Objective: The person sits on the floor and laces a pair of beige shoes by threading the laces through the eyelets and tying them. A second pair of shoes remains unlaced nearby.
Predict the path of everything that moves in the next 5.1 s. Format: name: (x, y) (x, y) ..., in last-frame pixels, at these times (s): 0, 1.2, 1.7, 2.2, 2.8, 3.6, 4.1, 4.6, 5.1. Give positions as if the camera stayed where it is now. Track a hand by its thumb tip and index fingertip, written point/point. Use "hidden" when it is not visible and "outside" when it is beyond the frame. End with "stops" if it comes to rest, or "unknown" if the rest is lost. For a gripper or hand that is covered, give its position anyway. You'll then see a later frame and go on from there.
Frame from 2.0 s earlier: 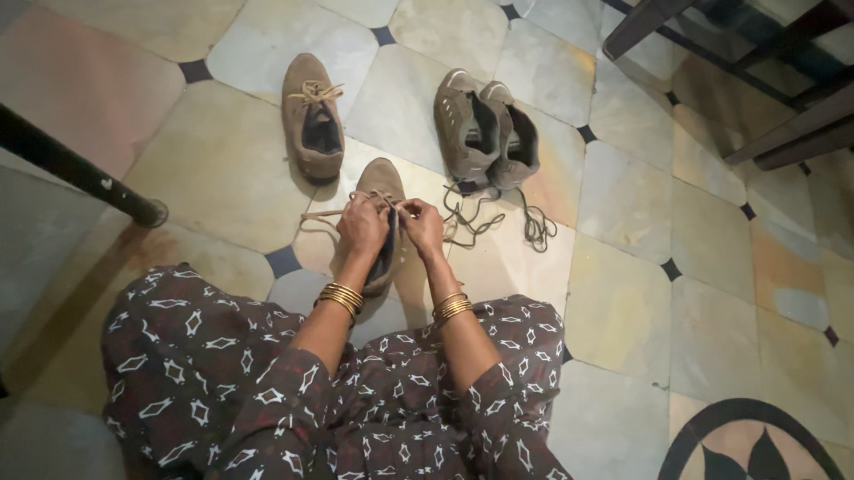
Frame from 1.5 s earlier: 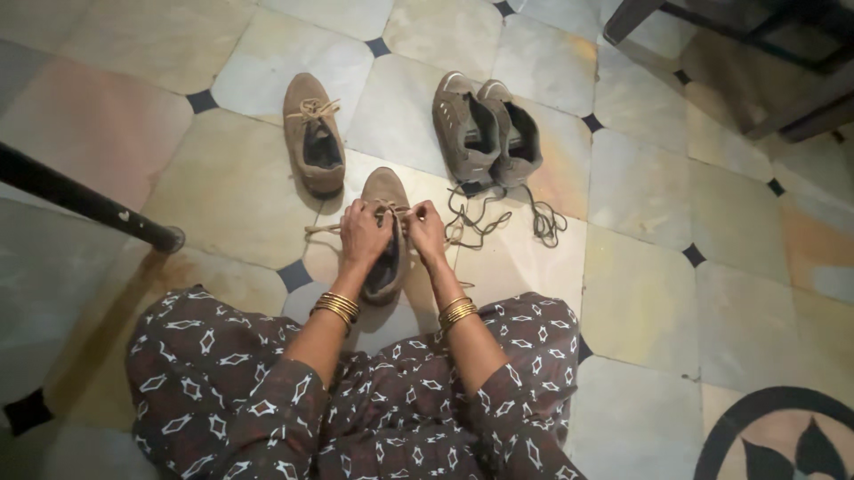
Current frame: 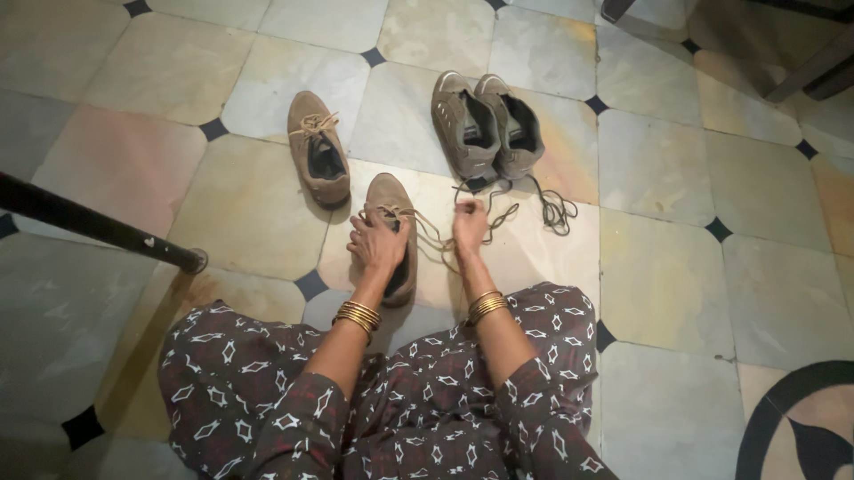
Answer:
tan shoelace: (416, 219) (422, 214) (411, 217) (399, 216) (405, 218) (409, 221) (405, 217) (403, 214) (406, 203)
left hand: (406, 221)/(365, 204) (401, 221)/(353, 205) (399, 221)/(361, 208) (395, 221)/(362, 209) (394, 223)/(364, 205) (393, 224)/(371, 206) (393, 225)/(379, 210) (384, 219)/(371, 210) (405, 204)/(400, 191)
right hand: (462, 201)/(462, 200) (474, 212)/(473, 213) (431, 210)/(437, 200) (402, 220)/(409, 217) (424, 224)/(427, 221) (435, 230)/(436, 230) (420, 221)/(423, 219) (420, 215)/(423, 213) (410, 196)/(408, 191)

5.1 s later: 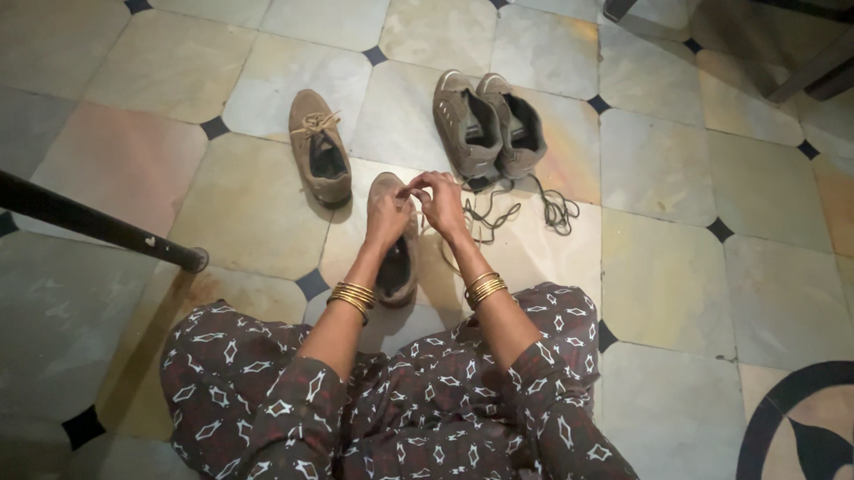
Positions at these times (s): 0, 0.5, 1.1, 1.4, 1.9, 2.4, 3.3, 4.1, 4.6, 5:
tan shoelace: (411, 199) (418, 196) (414, 158) (426, 170) (427, 190) (420, 211) (398, 208) (411, 202) stops
left hand: (410, 199)/(406, 187) (407, 168)/(401, 169) (371, 107)/(379, 107) (347, 115)/(353, 114) (333, 122)/(340, 118) (374, 135)/(379, 135) (373, 193)/(367, 202) (386, 222)/(375, 216) stops
right hand: (415, 191)/(413, 186) (427, 173)/(428, 170) (429, 160)/(421, 170) (454, 176)/(449, 190) (461, 204)/(457, 215) (440, 186)/(446, 182) (402, 190)/(404, 185) (394, 214)/(397, 210) stops

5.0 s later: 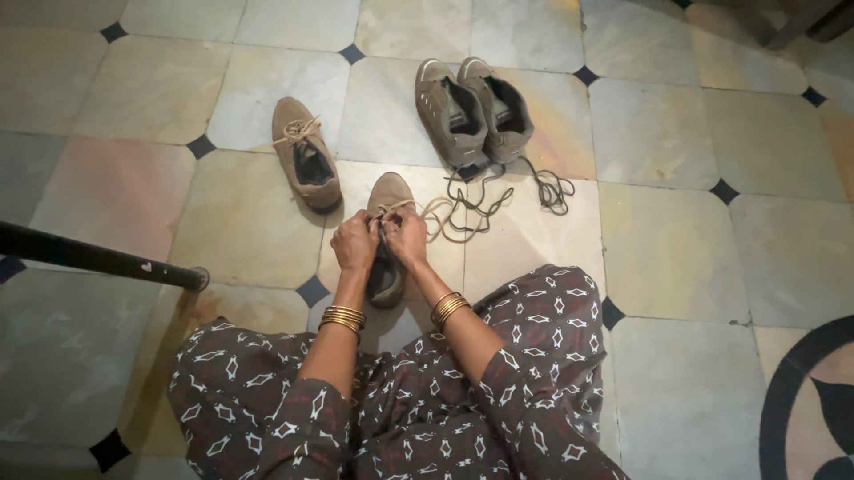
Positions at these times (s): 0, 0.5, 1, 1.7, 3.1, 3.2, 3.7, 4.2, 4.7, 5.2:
tan shoelace: (404, 203) (404, 204) (404, 204) (405, 205) (402, 205) (399, 207) (394, 210) (404, 203) (402, 206) (370, 202)
left hand: (377, 221)/(368, 219) (378, 221)/(369, 219) (374, 220)/(369, 216) (371, 218)/(368, 215) (371, 216)/(368, 216) (375, 219)/(370, 217) (369, 218)/(362, 220) (353, 209)/(346, 212) (352, 197)/(344, 196) (367, 211)/(362, 206)
right hand: (387, 222)/(388, 218) (389, 222)/(390, 218) (388, 221)/(389, 218) (390, 224)/(388, 219) (386, 223)/(390, 217) (386, 220)/(397, 212) (384, 222)/(390, 212) (368, 221)/(370, 212) (368, 214)/(370, 209) (365, 201)/(364, 195)

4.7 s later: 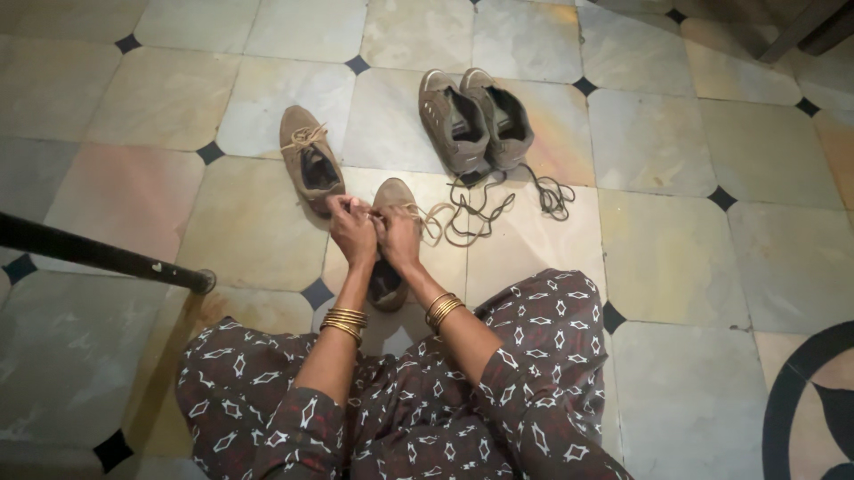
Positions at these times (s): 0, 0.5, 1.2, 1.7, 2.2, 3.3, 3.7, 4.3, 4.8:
tan shoelace: (406, 209) (374, 205) (401, 217) (356, 206) (365, 211) (334, 206) (328, 212) (328, 216) (336, 216)
left hand: (356, 200)/(348, 200) (371, 215)/(366, 210) (364, 213)/(363, 199) (351, 201)/(353, 207) (333, 180)/(344, 184) (365, 222)/(362, 206) (360, 213)/(351, 210) (362, 217)/(351, 205) (359, 209)/(353, 206)
right hand: (371, 218)/(373, 213) (369, 204)/(368, 199) (331, 206)/(328, 198) (373, 193)/(365, 196) (377, 220)/(366, 202) (360, 213)/(346, 197) (346, 217)/(338, 199) (347, 225)/(334, 206) (351, 218)/(340, 206)

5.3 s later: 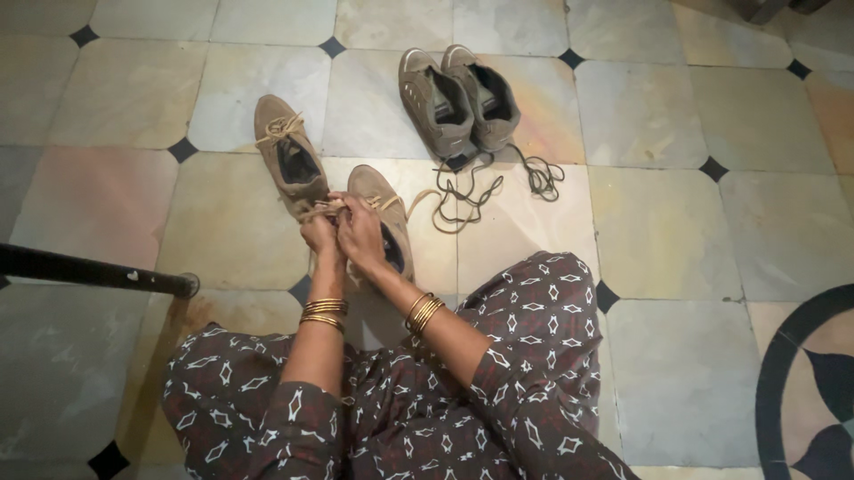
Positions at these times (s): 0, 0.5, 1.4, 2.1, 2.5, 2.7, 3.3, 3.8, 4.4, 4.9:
tan shoelace: (328, 207) (328, 209) (369, 198) stops
left hand: (322, 205)/(327, 202) (264, 203)/(264, 203) (358, 187)/(359, 182) (370, 191)/(360, 188) (363, 188)/(358, 185) (367, 190)/(359, 184) (371, 184)/(363, 182) (360, 190)/(356, 193) (360, 197)/(356, 198) (354, 195)/(352, 195)
right hand: (345, 211)/(333, 195) (353, 205)/(348, 198) (368, 192)/(368, 186) (375, 184)/(379, 171) (379, 182)/(382, 172) (377, 183)/(381, 173) (375, 180)/(378, 172) (387, 194)/(388, 187) (373, 220)/(385, 210) (381, 213)/(387, 205)

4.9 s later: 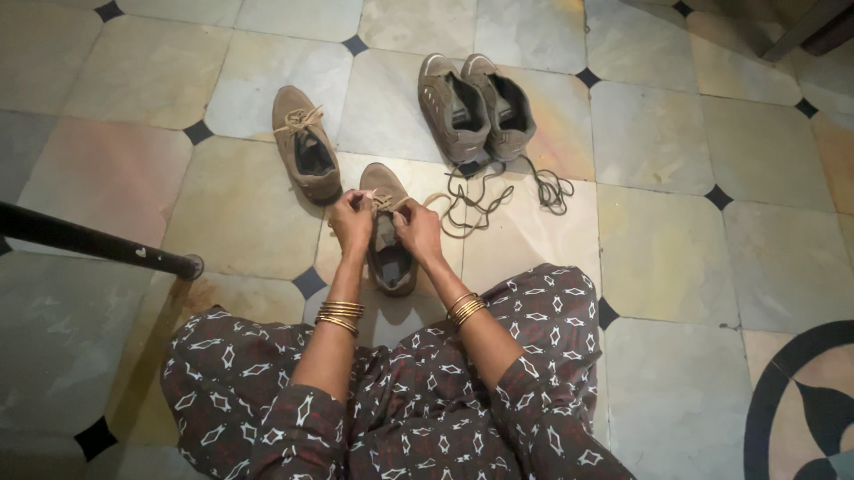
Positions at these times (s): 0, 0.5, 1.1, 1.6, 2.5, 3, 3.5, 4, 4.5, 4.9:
left hand: (369, 194)/(366, 194) (371, 191)/(366, 190) (388, 214)/(383, 207) (387, 220)/(376, 209) (388, 220)/(380, 215) (389, 219)/(379, 212) (391, 220)/(380, 213) (392, 219)/(385, 218) (392, 218)/(381, 211) (394, 219)/(386, 218)

